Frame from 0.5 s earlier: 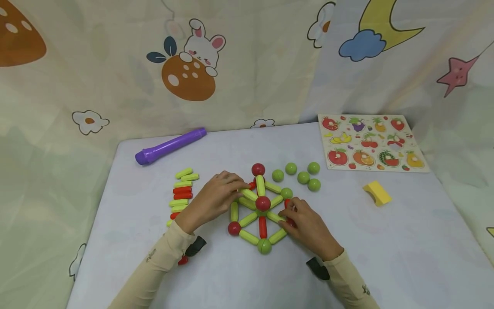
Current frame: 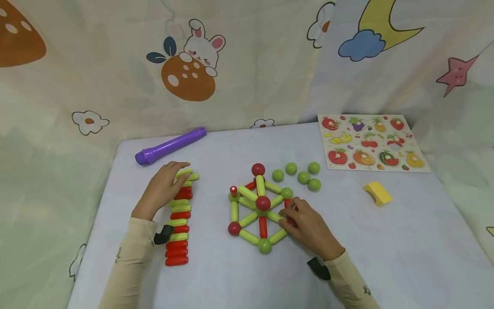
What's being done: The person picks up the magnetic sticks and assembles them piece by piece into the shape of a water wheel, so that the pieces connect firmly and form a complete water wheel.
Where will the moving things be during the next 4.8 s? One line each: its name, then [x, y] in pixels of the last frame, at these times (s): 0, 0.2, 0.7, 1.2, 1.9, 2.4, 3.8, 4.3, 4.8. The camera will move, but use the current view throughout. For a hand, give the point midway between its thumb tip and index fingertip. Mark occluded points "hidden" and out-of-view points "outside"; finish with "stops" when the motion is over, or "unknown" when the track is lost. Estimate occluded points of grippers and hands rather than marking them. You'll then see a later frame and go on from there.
light green magnetic stick: [248, 193] [248, 193] [248, 193] [248, 193] [250, 202] stops
green magnetic ball: [314, 185] [314, 185] [313, 192] [248, 183] [235, 202] [232, 207] stops
light green magnetic stick: [184, 173] [184, 173] [184, 173] [184, 173] [184, 173] [184, 173] [184, 173] [182, 171] [238, 220]
left hand: [191, 172] [191, 178] [234, 194] [237, 199] [239, 210] [239, 215] [178, 171] [177, 174] [231, 226]
right hand: [283, 220] [300, 199] [312, 195] [250, 189] [234, 207] [250, 200] [290, 209] [292, 209] [286, 210]

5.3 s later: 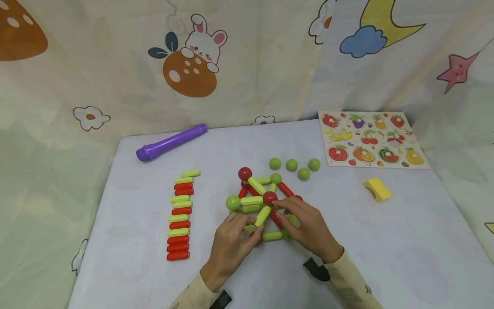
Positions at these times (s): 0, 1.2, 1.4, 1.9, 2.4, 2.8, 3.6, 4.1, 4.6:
light green magnetic stick: [191, 173] [193, 173] [195, 175] [199, 175] [210, 195] [251, 239] [256, 237] [255, 236] hidden
green magnetic ball: [303, 173] [303, 173] [303, 173] [303, 173] [303, 173] [303, 173] [300, 180] [266, 222] [254, 236]
left hand: [261, 228] [194, 174] [195, 176] [199, 177] [213, 199] [253, 244] [261, 242] stops
right hand: [275, 213] [297, 204] [297, 204] [298, 204] [301, 203] [300, 202] [300, 184] [268, 226] [256, 242]

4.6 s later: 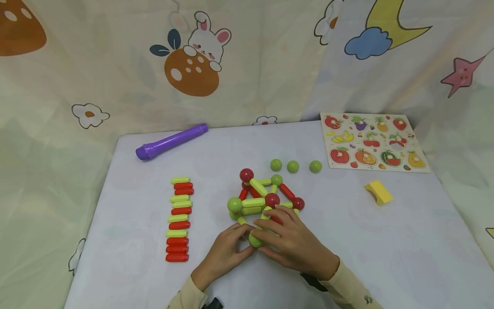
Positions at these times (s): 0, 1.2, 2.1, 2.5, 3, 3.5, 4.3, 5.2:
light green magnetic stick: [181, 180] [184, 176] [218, 198] [268, 223] [291, 217] stops
red magnetic stick: [183, 185] [183, 185] [183, 185] [183, 185] [183, 185] [183, 185] [183, 185] [254, 237]
left hand: [259, 242] [177, 179] [214, 201] [265, 225] [252, 205] [246, 206] [178, 187] [250, 235]
right hand: [257, 245] [300, 208] [292, 206] [267, 227] [293, 223] [288, 221] [311, 207] [268, 241]

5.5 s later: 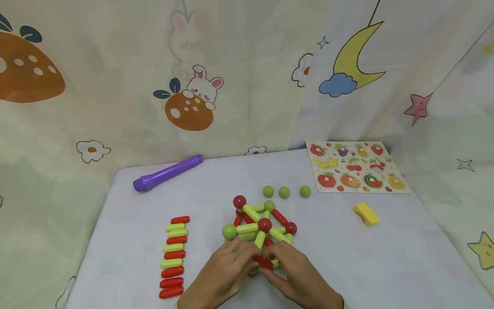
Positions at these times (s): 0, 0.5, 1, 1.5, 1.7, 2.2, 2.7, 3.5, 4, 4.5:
red magnetic stick: [264, 264] [299, 247] [289, 254] stops
red magnetic stick: [180, 220] [180, 220] [181, 218] [180, 214] [191, 211] [248, 233] [193, 220] [175, 213] [189, 210] [192, 213]
green magnetic ball: [305, 191] [305, 191] [305, 191] [305, 191] [305, 191] [305, 191] [305, 191] [299, 237] [294, 248] [295, 248]
left hand: [265, 263] [218, 222] [176, 220] [175, 219] [187, 217] [243, 236] [188, 223] [170, 216] [183, 214] [187, 216]
right hand: [260, 268] [299, 251] [288, 260] [296, 257] [302, 244] [286, 236] [300, 215] [300, 240] [295, 250] [284, 241]

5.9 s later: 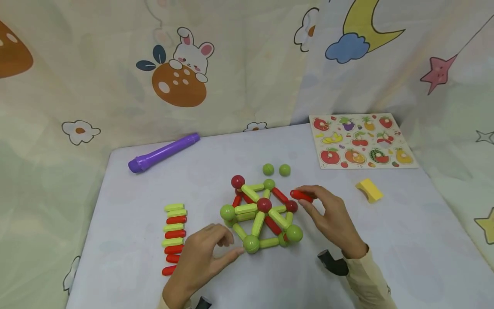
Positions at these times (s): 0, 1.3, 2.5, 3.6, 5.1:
magnetic water wheel assembly: [261, 212] [251, 205] [254, 208] stops
green magnetic ball: [251, 244] [251, 244] [226, 228] [227, 228] [228, 231]
red magnetic stick: [302, 196] [295, 207] [245, 237] stops
green magnetic ball: [294, 233] [294, 233] hidden [265, 243] [266, 246]
left hand: [244, 249] [223, 227] [234, 234] [233, 234] [174, 209]
right hand: [297, 201] [292, 208] [242, 240] [272, 249] [289, 218]

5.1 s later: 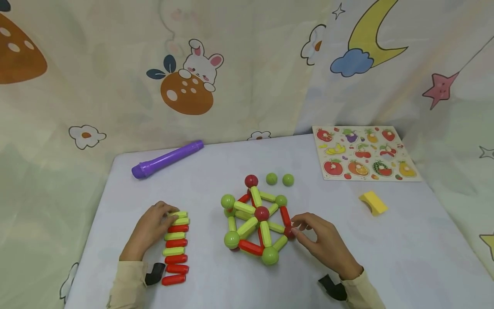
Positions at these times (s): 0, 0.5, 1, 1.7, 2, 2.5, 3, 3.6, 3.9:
light green magnetic stick: [178, 215] [192, 209] [224, 222] [230, 220] stops
light green magnetic stick: [180, 221] [180, 221] [180, 221] [180, 221] [180, 221] [184, 221] [208, 195] [238, 185] [241, 188]
left hand: [177, 216] [193, 209] [223, 219] [231, 218] [196, 212] [186, 223] [211, 194] [240, 184] [241, 185]

